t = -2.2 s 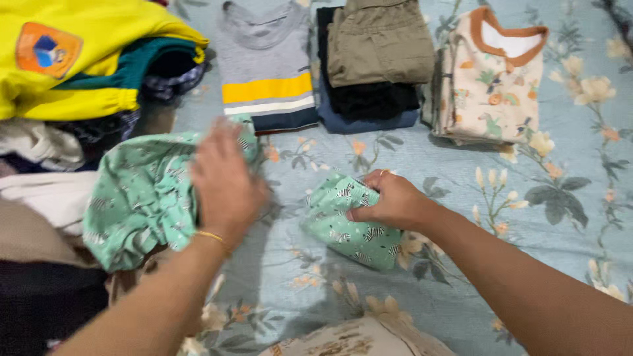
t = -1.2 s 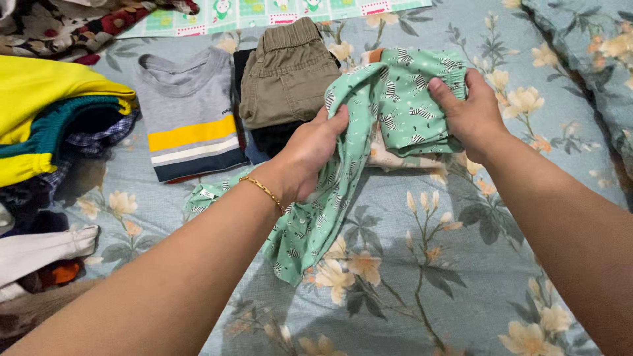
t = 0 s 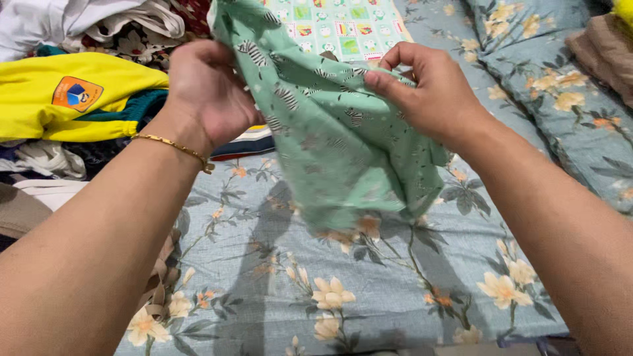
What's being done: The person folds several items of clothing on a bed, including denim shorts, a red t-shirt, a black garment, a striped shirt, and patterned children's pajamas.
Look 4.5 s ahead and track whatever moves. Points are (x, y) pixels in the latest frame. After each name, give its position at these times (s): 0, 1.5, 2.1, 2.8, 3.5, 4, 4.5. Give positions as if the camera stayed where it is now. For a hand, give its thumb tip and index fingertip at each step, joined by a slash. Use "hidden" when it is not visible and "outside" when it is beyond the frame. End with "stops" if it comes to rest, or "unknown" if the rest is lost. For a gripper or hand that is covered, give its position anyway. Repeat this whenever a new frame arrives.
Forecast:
mint green zebra-print shirt: (341, 138) (296, 176) (296, 187) (287, 178) (257, 181) (227, 213) (298, 204)
left hand: (231, 41)/(279, 30) (213, 138)/(217, 121) (208, 169)/(205, 153) (129, 110)/(108, 84) (144, 80)/(171, 83) (31, 78)/(57, 41) (235, 131)/(220, 103)
right hand: (366, 80)/(380, 82) (474, 123)/(471, 110) (475, 139)/(477, 126) (430, 136)/(416, 82) (446, 88)/(447, 76) (570, 120)/(572, 110) (381, 143)/(402, 117)

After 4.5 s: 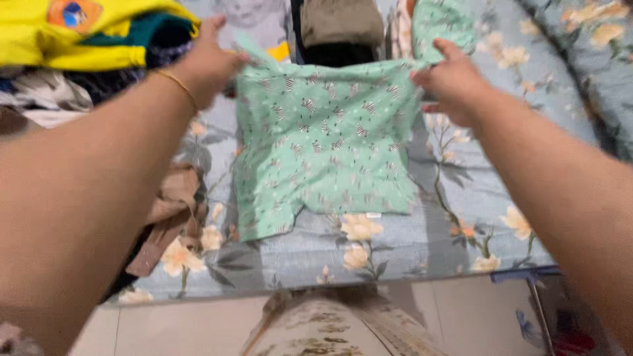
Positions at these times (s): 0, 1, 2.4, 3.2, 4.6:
mint green zebra-print shirt: (324, 143) (322, 176) (328, 160) (331, 161) (293, 181)
left hand: (245, 59)/(224, 24) (242, 227)/(233, 227) (242, 204)/(232, 208) (263, 125)/(265, 118) (266, 159)/(268, 163)
right hand: (414, 75)/(437, 46) (424, 220)/(421, 228) (416, 187)/(426, 202) (396, 135)/(396, 125) (322, 163)/(342, 164)

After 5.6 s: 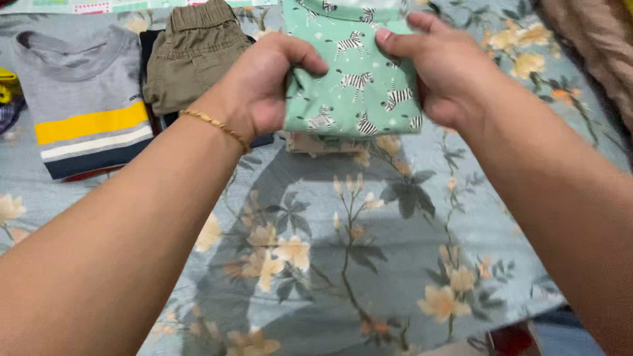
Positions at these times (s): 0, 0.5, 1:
mint green zebra-print shirt: (351, 71) (343, 83) (344, 81)
left hand: (320, 63)/(347, 55) (331, 54)/(318, 71) (329, 60)/(330, 83)
right hand: (382, 32)/(400, 12) (366, 48)/(384, 59) (367, 52)/(334, 79)

